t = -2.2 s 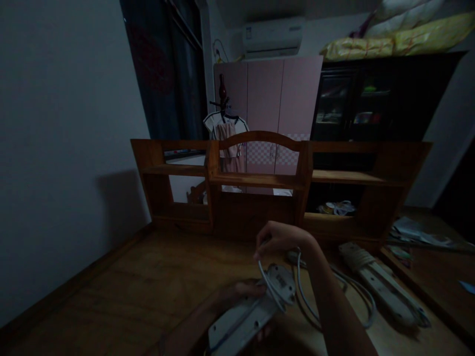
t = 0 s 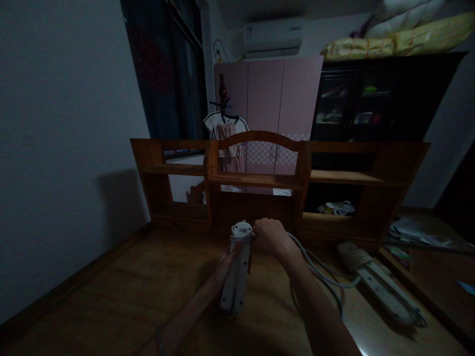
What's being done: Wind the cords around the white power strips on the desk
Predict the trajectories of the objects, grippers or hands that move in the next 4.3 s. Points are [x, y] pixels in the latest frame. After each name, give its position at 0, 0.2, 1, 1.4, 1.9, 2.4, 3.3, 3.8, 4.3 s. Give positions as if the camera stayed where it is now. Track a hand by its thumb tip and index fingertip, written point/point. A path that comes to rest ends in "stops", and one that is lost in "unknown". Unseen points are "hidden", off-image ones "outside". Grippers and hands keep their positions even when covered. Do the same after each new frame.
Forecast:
white power strip with grey cord: [237, 267] [237, 264] [225, 252] [229, 260] [241, 296] [245, 287] [230, 258] [230, 257] [237, 283]
right hand: [256, 238]/[257, 235] [255, 237]/[257, 235] [260, 235]/[265, 233] [244, 238]/[250, 240] [242, 247]/[241, 247] [251, 245]/[251, 247] [258, 239]/[258, 236] [247, 231]/[245, 232] [237, 246]/[235, 247]

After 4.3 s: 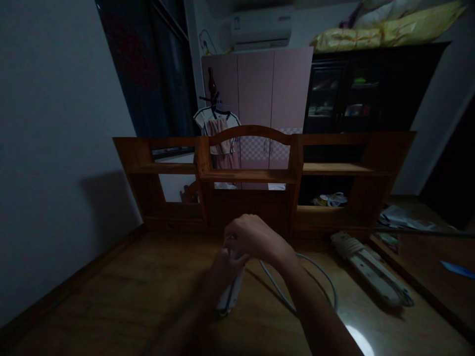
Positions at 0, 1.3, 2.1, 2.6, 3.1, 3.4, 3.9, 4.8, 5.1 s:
white power strip with grey cord: [232, 280] [228, 260] [216, 249] [231, 260] [249, 294] [255, 293] [249, 287] [236, 261] [234, 261]
left hand: [253, 256]/[246, 249] [230, 238]/[235, 250] [223, 234]/[224, 236] [246, 249]/[240, 246] [269, 284]/[263, 272] [272, 291]/[269, 283] [266, 290]/[265, 274] [245, 249]/[242, 248] [241, 248]/[241, 248]
right hand: [230, 243]/[229, 244] [243, 235]/[246, 238] [251, 230]/[253, 231] [244, 248]/[242, 251] [243, 250]/[241, 248] [245, 253]/[247, 247] [253, 249]/[258, 249] [256, 238]/[256, 241] [253, 242]/[253, 245]

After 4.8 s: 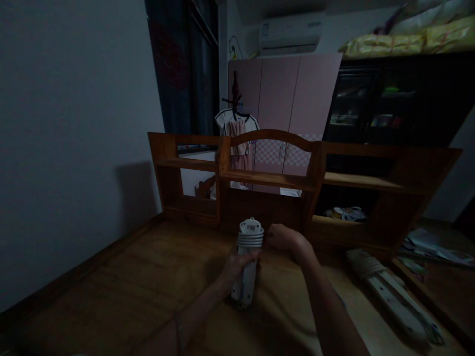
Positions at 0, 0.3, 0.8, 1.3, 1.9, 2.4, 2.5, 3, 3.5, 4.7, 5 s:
white power strip with grey cord: [248, 261] [246, 260] [246, 260] [234, 252] [245, 255] [256, 274] [265, 272] [276, 272] [283, 286] [244, 251] [246, 251]
left hand: [259, 251]/[255, 249] [255, 248]/[253, 249] [255, 248]/[255, 253] [243, 238]/[243, 246] [258, 253]/[250, 241] unknown
right hand: [269, 241]/[268, 245] [265, 245]/[265, 248] [266, 247]/[266, 250] [277, 231]/[281, 239] [254, 249]/[258, 252] [242, 257]/[249, 254] [247, 251]/[252, 248] [255, 247]/[261, 241] [266, 251]/[270, 246] [269, 241]/[272, 239] [262, 245]/[263, 237]

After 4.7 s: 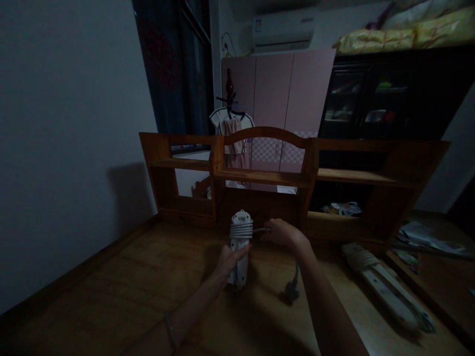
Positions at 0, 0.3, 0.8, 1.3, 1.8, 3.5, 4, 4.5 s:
white power strip with grey cord: [240, 249] [241, 249] [239, 247] [236, 245] [243, 242] [270, 270] [274, 281] [252, 247]
left hand: [249, 246]/[247, 248] [251, 246]/[247, 243] [249, 245]/[246, 245] [246, 243]/[242, 240] [252, 248]/[246, 239] [267, 294]/[269, 283] [265, 297]/[267, 276] [259, 254]/[249, 237]
right hand: [264, 239]/[267, 236] [256, 243]/[258, 234] [252, 237]/[255, 239] [253, 235]/[252, 238] [257, 233]/[257, 233] [261, 258]/[259, 253] [269, 255]/[268, 254] [260, 239]/[261, 243]

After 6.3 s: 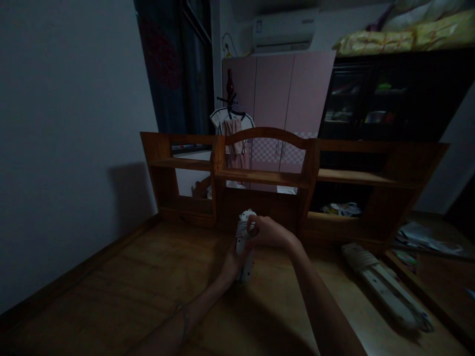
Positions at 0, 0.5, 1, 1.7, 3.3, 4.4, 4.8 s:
white power strip with grey cord: [245, 245] [241, 241] [250, 245] [341, 281] [334, 269] [334, 272] [331, 269]
left hand: [251, 246]/[249, 242] [248, 245]/[242, 233] unknown
right hand: [248, 247]/[250, 230] [242, 233]/[245, 227] [242, 241]/[254, 230] [327, 264]/[334, 264] [325, 262]/[338, 246] [327, 269]/[342, 254] [320, 269]/[330, 250]

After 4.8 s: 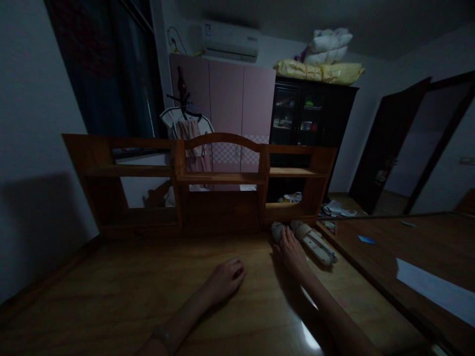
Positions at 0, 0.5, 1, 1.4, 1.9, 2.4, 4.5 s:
left hand: [245, 272]/[241, 279] [245, 273]/[241, 279] [245, 270]/[241, 278] [246, 271]/[242, 279] [246, 271]/[242, 280] [246, 272]/[242, 280] [232, 284]/[236, 286]
right hand: [277, 245]/[283, 229] [278, 250]/[285, 231] [287, 232]/[290, 220] [300, 229]/[301, 215] [295, 234]/[294, 221] [298, 228]/[294, 221] [291, 250]/[288, 230]

